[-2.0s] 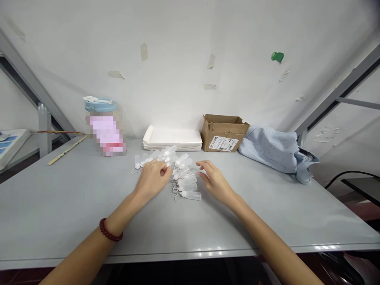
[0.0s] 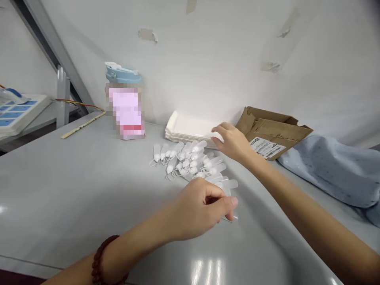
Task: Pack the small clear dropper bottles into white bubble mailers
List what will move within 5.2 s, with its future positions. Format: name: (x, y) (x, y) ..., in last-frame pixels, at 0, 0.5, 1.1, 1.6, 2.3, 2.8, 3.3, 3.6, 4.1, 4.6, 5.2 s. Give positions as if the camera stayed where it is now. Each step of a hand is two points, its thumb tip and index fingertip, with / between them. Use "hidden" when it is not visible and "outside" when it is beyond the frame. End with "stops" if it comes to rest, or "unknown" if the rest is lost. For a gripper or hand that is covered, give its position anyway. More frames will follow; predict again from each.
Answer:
white bubble mailer: (195, 127) (195, 128) (241, 177) (273, 198) (285, 197) (293, 183) (282, 189) (273, 198) (277, 197) stops
small clear dropper bottle: hidden hidden hidden hidden hidden (229, 208) (232, 178) (234, 191) hidden hidden hidden
small clear dropper bottle: hidden hidden hidden hidden hidden hidden hidden (212, 149) (203, 148) (208, 146) (198, 150)
left hand: (235, 200)/(231, 226) (234, 196)/(228, 221) (196, 143)/(199, 151) (233, 195)/(234, 195) (244, 186)/(232, 196) (230, 221)/(220, 225) (239, 196)/(223, 202) (241, 184)/(223, 193) (197, 155)/(192, 158) (199, 150)/(194, 153) (196, 156)/(193, 159)
right hand: (214, 138)/(211, 134) (213, 133)/(211, 133) (264, 178)/(256, 180) (249, 211)/(250, 171) (251, 200)/(259, 164) (266, 175)/(271, 158) (251, 190)/(257, 164) (241, 201)/(241, 175) (247, 197)/(250, 174) (247, 191)/(249, 168) (247, 193)/(250, 171)

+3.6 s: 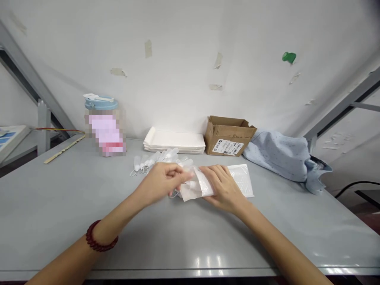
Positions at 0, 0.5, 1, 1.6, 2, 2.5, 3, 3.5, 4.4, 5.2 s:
white bubble mailer: (217, 181) (217, 180) (222, 177) (220, 179) (220, 178) (219, 179) (220, 179) (220, 180) (221, 181) (224, 183)
small clear dropper bottle: hidden hidden hidden hidden (175, 159) (174, 159) (174, 161) (172, 162) (179, 171) (190, 181)
left hand: (191, 175)/(183, 185) (167, 160)/(165, 163) (166, 156)/(164, 159) (167, 161)/(166, 164) (169, 167)/(167, 172) (166, 171)/(165, 175) (166, 173)/(164, 177) (173, 166)/(167, 168) (188, 177)/(186, 169) (193, 187)/(200, 178)
right hand: (201, 190)/(198, 170) (205, 186)/(202, 167) (208, 181)/(205, 164) (207, 183)/(205, 166) (206, 182)/(204, 166) (205, 183)/(202, 168) (205, 183)/(203, 167) (205, 183)/(201, 169) (203, 186)/(201, 168) (203, 187)/(198, 171)

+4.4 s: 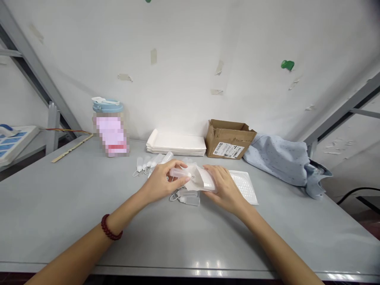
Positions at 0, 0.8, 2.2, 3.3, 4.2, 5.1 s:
small clear dropper bottle: (167, 158) (167, 158) (167, 158) (167, 158) (168, 158) (184, 178)
small clear dropper bottle: (180, 172) (191, 182) (193, 182) hidden hidden hidden
left hand: (189, 178)/(187, 170) (193, 188)/(200, 179) (190, 184)/(199, 178) (183, 169)/(187, 167) (163, 163)/(163, 165) (181, 179)/(180, 180)

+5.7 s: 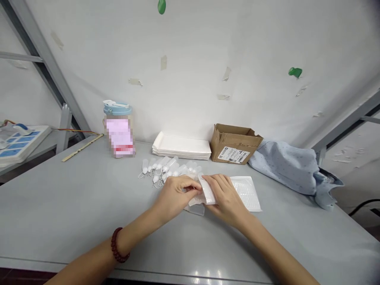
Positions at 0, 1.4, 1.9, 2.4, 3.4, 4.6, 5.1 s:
white bubble mailer: (227, 192) hidden (227, 183) (229, 188) (226, 201) (216, 210) (216, 200)
small clear dropper bottle: hidden (208, 169) (218, 188) hidden hidden hidden hidden
left hand: (198, 190)/(206, 193) (187, 175)/(188, 177) (194, 189)/(200, 193) (198, 191)/(206, 198) (197, 199)/(201, 212) (196, 228)/(194, 230) (199, 212)/(196, 220)

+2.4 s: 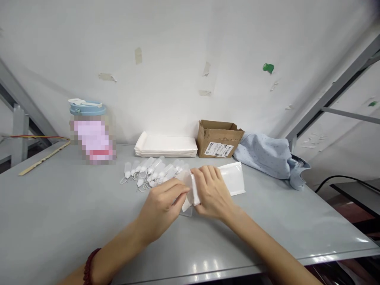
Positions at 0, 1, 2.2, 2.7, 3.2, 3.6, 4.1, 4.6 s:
white bubble mailer: (214, 183) (213, 196) (202, 207) (202, 196) (204, 197) (206, 198) (205, 193) (208, 182)
left hand: (183, 190)/(191, 196) (183, 198)/(188, 210) (183, 228)/(181, 230) (184, 211)/(181, 221) (183, 212)/(182, 216) (186, 209)/(179, 217) (179, 204)/(177, 212) (175, 179)/(181, 175)
right hand: (197, 195)/(192, 174) (215, 195)/(217, 189) (207, 186)/(213, 192) (209, 179)/(216, 187) (207, 187)/(205, 182) (197, 204)/(187, 184) (192, 199)/(187, 182) (203, 189)/(199, 172)

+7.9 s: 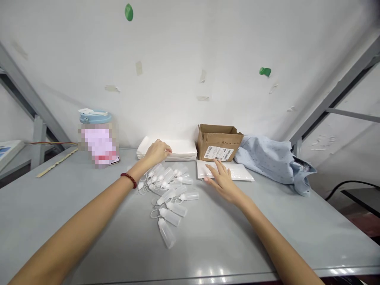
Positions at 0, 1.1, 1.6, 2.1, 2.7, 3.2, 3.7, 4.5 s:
white bubble mailer: (169, 146) (184, 164) (199, 186) (217, 174) (214, 177) (205, 185) (247, 159) (210, 177)
small clear dropper bottle: (170, 216) (170, 216) (170, 216) (170, 216) (169, 212) (176, 189) hidden hidden
small clear dropper bottle: (178, 209) (178, 209) (178, 209) (178, 209) (178, 209) (178, 209) (177, 203) (163, 220)
left hand: (168, 152)/(170, 154) (160, 161)/(165, 164) (180, 184)/(173, 191) (172, 211)/(172, 209) (161, 214)/(158, 215) (176, 190)/(174, 187) (176, 207)/(176, 204) (169, 175)/(164, 175)
right hand: (204, 177)/(204, 165) (210, 176)/(203, 159) (200, 191)/(191, 167) (217, 175)/(208, 164) (212, 180)/(204, 164) (201, 190)/(188, 174) (236, 156)/(248, 148) (207, 181)/(203, 164)

